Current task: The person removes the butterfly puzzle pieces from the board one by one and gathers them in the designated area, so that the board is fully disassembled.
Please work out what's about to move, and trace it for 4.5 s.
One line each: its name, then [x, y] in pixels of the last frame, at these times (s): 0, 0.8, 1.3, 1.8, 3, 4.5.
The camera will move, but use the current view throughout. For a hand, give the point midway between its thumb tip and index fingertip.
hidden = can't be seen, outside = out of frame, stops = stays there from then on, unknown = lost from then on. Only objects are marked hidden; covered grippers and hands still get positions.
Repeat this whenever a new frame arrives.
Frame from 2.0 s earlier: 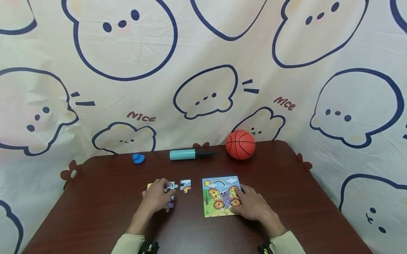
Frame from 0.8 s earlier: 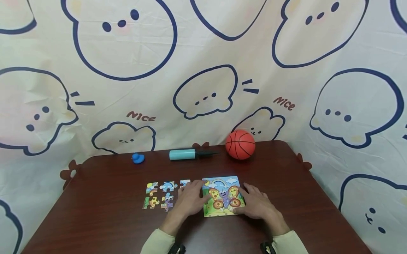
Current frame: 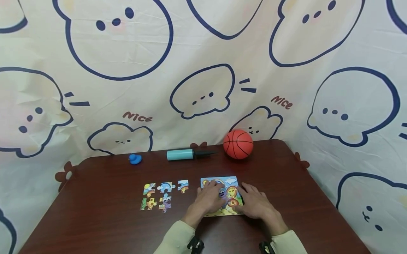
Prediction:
yellow butterfly wing puzzle piece: [232, 193] [232, 193] [232, 191] [229, 191] [193, 196] hidden
left hand: [222, 193] [224, 194] [223, 194] [220, 188] [186, 195] [200, 200]

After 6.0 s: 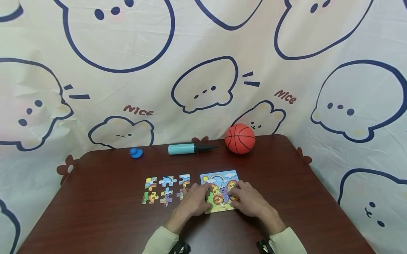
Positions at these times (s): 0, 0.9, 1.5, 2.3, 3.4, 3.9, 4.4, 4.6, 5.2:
green corner puzzle piece: [211, 205] [201, 204] [178, 204] [151, 213] [145, 216] stops
left hand: [207, 198] [195, 196] [173, 196] [146, 206] [139, 207] [157, 207] [175, 206] [182, 205] [199, 200]

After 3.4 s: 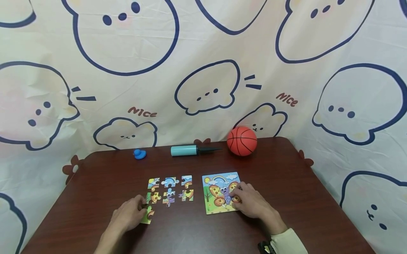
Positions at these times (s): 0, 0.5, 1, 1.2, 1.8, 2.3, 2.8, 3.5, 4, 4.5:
left hand: [142, 207] [160, 207] [178, 206] [184, 205] [201, 201] [215, 201] [217, 203] [216, 205] [218, 199] [212, 199]

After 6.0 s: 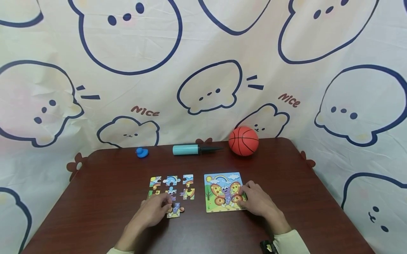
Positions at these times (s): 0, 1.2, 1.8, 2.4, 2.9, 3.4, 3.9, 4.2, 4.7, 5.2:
orange wing corner puzzle piece: [237, 203] [237, 203] [237, 203] [237, 203] [237, 203] [237, 203] [238, 202] [239, 201] [231, 198] [214, 200]
left hand: [168, 205] [178, 201] [198, 202] [218, 201] [228, 201] [227, 202] [229, 200] [231, 196] [224, 190] [210, 193]

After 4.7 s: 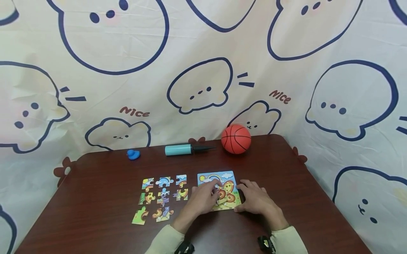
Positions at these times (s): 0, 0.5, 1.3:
orange wing corner puzzle piece: [225, 197] [208, 200] [184, 210]
left hand: [217, 189] [204, 193] [181, 203]

